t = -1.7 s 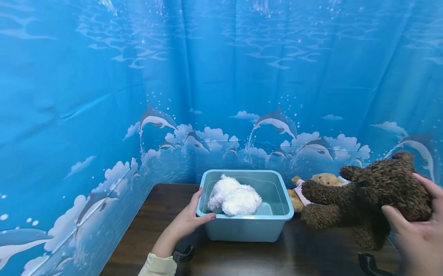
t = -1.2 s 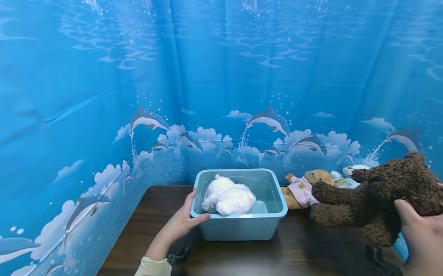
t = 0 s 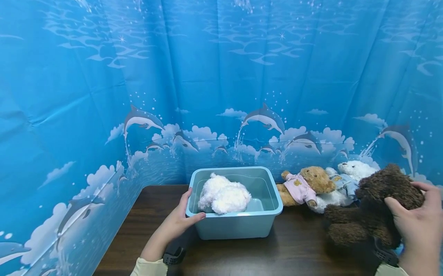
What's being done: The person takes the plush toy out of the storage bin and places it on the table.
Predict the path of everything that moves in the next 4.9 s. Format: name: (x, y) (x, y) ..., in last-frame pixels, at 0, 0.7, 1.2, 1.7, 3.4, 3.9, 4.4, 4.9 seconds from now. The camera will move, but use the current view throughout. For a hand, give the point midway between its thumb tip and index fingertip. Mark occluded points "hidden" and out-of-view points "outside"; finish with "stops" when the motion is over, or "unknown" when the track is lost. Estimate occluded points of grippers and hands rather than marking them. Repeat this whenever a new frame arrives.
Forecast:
dark brown teddy bear: (374, 211) (355, 217) (356, 218) (362, 220) stops
right hand: (403, 190) (375, 193) (382, 201) (387, 210) (417, 193) (343, 170) (253, 163) (229, 184)

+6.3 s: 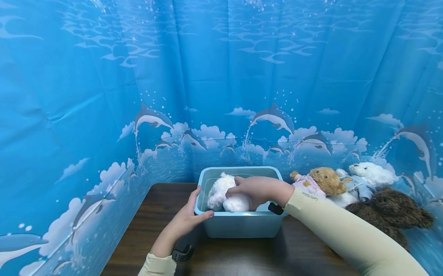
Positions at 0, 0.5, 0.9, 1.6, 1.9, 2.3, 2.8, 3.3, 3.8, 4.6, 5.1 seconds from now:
fluffy white plush toy: (227, 194) (228, 192) (231, 184) (236, 176) (240, 176) (250, 178) (271, 182) (287, 181) (334, 178) (325, 206) (318, 216)
right hand: (232, 206) (232, 200) (236, 191) (243, 184) (249, 181) (260, 183) (285, 183) (306, 180) (365, 178) (343, 186) (333, 193)

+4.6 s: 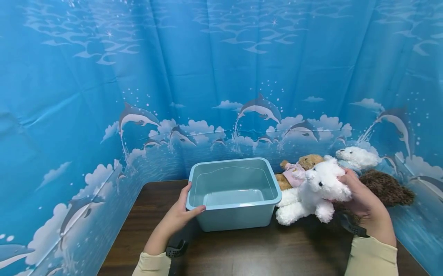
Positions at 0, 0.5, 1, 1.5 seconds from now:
fluffy white plush toy: (314, 193) (308, 203) (307, 205) (307, 207)
right hand: (329, 172) (321, 180) (318, 185) (324, 188)

